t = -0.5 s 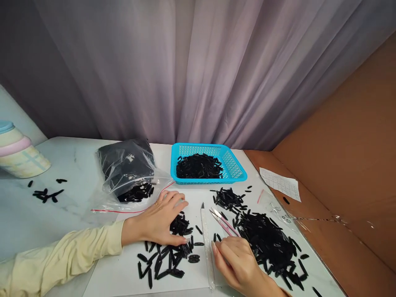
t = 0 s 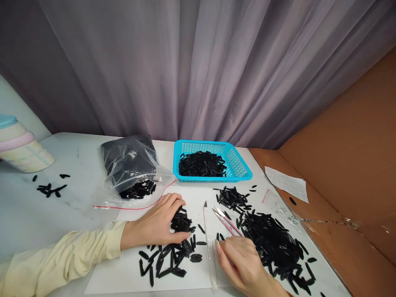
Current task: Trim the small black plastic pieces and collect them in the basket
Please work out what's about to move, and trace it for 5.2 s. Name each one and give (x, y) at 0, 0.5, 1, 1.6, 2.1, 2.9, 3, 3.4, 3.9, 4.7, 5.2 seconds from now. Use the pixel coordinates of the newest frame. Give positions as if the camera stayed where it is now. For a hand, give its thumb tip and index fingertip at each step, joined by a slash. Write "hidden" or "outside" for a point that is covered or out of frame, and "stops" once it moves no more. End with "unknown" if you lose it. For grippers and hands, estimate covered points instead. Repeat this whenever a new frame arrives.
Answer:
handful of black plastic pieces: (180, 220) (185, 227) (179, 207) (172, 206) (174, 204) (171, 202) (171, 196) (167, 197) (166, 198) (166, 197) (167, 200)
small black plastic piece: hidden hidden hidden hidden hidden (180, 202) (184, 198) (193, 196) (193, 191) (193, 200) (194, 201)
left hand: (186, 233)/(187, 208) (195, 238)/(191, 228) (186, 206)/(185, 210) (189, 188)/(178, 195) (182, 190)/(175, 196) (187, 189)/(180, 196) (188, 188)/(181, 199) (187, 192)/(190, 201) (187, 188)/(192, 199) (185, 197)/(191, 201) (187, 200)/(194, 204)
right hand: (221, 244)/(225, 268) (220, 243)/(227, 271) (220, 242)/(227, 270) (191, 240)/(193, 248) (177, 212)/(168, 211) (181, 204)/(181, 201) (186, 201)/(187, 201) (194, 201)/(191, 193) (196, 190)/(201, 187) (191, 200)/(197, 203) (200, 204)/(193, 210)

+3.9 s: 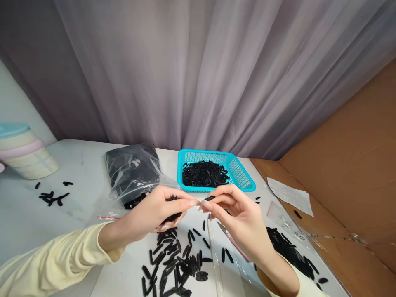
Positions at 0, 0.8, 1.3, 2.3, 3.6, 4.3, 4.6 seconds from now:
handful of black plastic pieces: (171, 210) (172, 208) (172, 212) (170, 211) (170, 212) (171, 211) (182, 215)
small black plastic piece: (201, 203) (202, 213) (202, 214) (200, 210) (200, 206) (202, 207) hidden
left hand: (196, 200)/(200, 211) (194, 209)/(199, 214) (196, 212)/(202, 217) (195, 209)/(203, 211) (192, 210)/(206, 205) (194, 208)/(204, 200) (196, 217)/(204, 210)
right hand: (205, 202)/(210, 199) (200, 213)/(206, 215) (209, 217)/(202, 223) (202, 211)/(191, 236) (207, 203)/(198, 214) (212, 202)/(217, 212) (219, 173)/(217, 172)

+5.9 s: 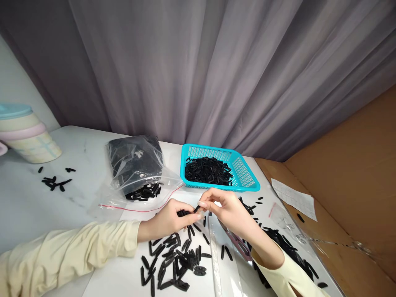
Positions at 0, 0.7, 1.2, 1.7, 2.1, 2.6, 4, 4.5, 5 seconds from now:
handful of black plastic pieces: (183, 214) (183, 219) (180, 209) (179, 221) (179, 223) (179, 221) (178, 216) (180, 212) (174, 215)
small black plastic piece: hidden hidden hidden hidden hidden hidden hidden (192, 213) (202, 207)
left hand: (202, 214)/(187, 227) (203, 224)/(184, 234) (203, 206)/(187, 222) (201, 199)/(187, 226) (199, 202)/(183, 231) (199, 196)/(184, 229) (195, 199)/(187, 221) (194, 196)/(188, 215) (199, 197)/(180, 221)
right hand: (198, 201)/(201, 208) (199, 209)/(201, 212) (203, 211)/(197, 210) (200, 214)/(203, 204) (202, 211)/(198, 224) (206, 205)/(203, 216) (207, 192)/(206, 194) (195, 216)/(199, 222) (206, 210)/(210, 219)

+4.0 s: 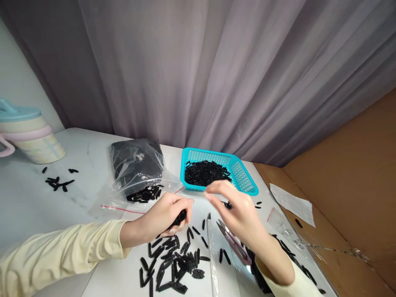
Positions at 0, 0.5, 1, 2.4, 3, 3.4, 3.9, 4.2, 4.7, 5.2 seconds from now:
handful of black plastic pieces: (178, 218) (180, 214) (174, 216) (170, 219) (170, 222) (171, 217) (172, 215) (172, 214) (175, 221) (167, 233)
small black plastic piece: hidden (191, 215) (201, 209) (199, 206) (202, 207) (203, 208) (202, 208) (201, 210) (201, 220) (197, 236)
left hand: (195, 201)/(186, 223) (194, 198)/(187, 217) (199, 199)/(180, 222) (199, 195)/(193, 218) (199, 201)/(181, 223) (199, 205)/(186, 225) (199, 202)/(190, 223) (199, 205)/(196, 224) (199, 220)/(205, 222) (197, 238)/(201, 237)
right hand: (206, 195)/(205, 197) (194, 217)/(198, 224) (205, 212)/(209, 222) (210, 210)/(199, 207) (208, 211)/(200, 204) (207, 211)/(207, 209) (205, 210)/(204, 207) (208, 210)/(205, 211) (209, 219)/(208, 221) (215, 240)/(205, 231)

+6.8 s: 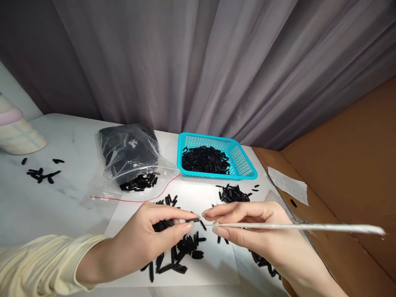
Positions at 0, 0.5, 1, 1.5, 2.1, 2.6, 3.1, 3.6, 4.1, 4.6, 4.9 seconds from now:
white-handled craft knife: (291, 227) (299, 232) (281, 216) (288, 221) (289, 222) (282, 265) (221, 269) (207, 271) (288, 216) (270, 210) (268, 210)
handful of black plastic pieces: (163, 225) hidden hidden hidden hidden hidden hidden (165, 217) (164, 225) hidden hidden
small black plastic piece: (193, 219) (197, 226) (195, 225) (195, 227) (196, 228) (194, 228) (191, 221) (192, 214) (194, 219) (194, 222) (194, 223)
left hand: (189, 223)/(197, 222) (184, 234)/(199, 226) (181, 234)/(197, 223) (178, 235)/(196, 226) (180, 235)/(194, 228) (184, 238)/(194, 230) (182, 229)/(193, 226) (184, 208)/(190, 219) (188, 217)/(197, 222) (187, 224)/(199, 222) (186, 226)/(199, 221)
right hand: (216, 230)/(221, 234) (211, 228)/(232, 242) (214, 223)/(233, 235) (211, 228)/(232, 238) (211, 230)/(227, 240) (211, 235)/(221, 256) (207, 239)/(200, 257) (208, 240)/(191, 227) (211, 209)/(223, 226) (211, 216)/(226, 229) (213, 217)/(227, 230)

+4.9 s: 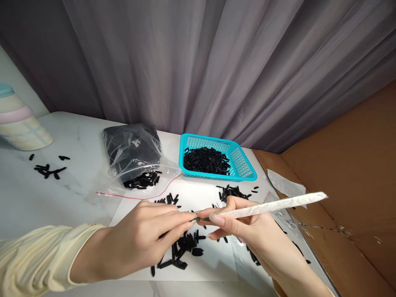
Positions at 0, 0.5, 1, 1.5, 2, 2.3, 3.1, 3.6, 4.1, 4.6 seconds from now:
white-handled craft knife: (265, 207) (266, 208) (240, 264) (203, 266) (291, 222) (291, 226) (286, 223) (284, 221) (290, 225) (223, 268)
handful of black plastic pieces: hidden hidden hidden (167, 204) (165, 216) (165, 218) (165, 220) stops
left hand: (188, 221)/(200, 217) (188, 221)/(200, 220) (186, 218)/(195, 221) (190, 210)/(187, 225) (188, 214)/(194, 222) (190, 214)/(196, 225) (189, 216)/(197, 226) (190, 216)/(200, 225) (190, 216)/(198, 227) (188, 216)/(194, 226)
right hand: (213, 213)/(227, 226) (211, 213)/(222, 225) (210, 233)/(207, 244) (212, 232)/(196, 223) (210, 214)/(229, 231) (209, 218)/(228, 233) (209, 220)/(227, 234) (210, 220)/(228, 234) (210, 219)/(228, 237) (211, 237)/(200, 241)

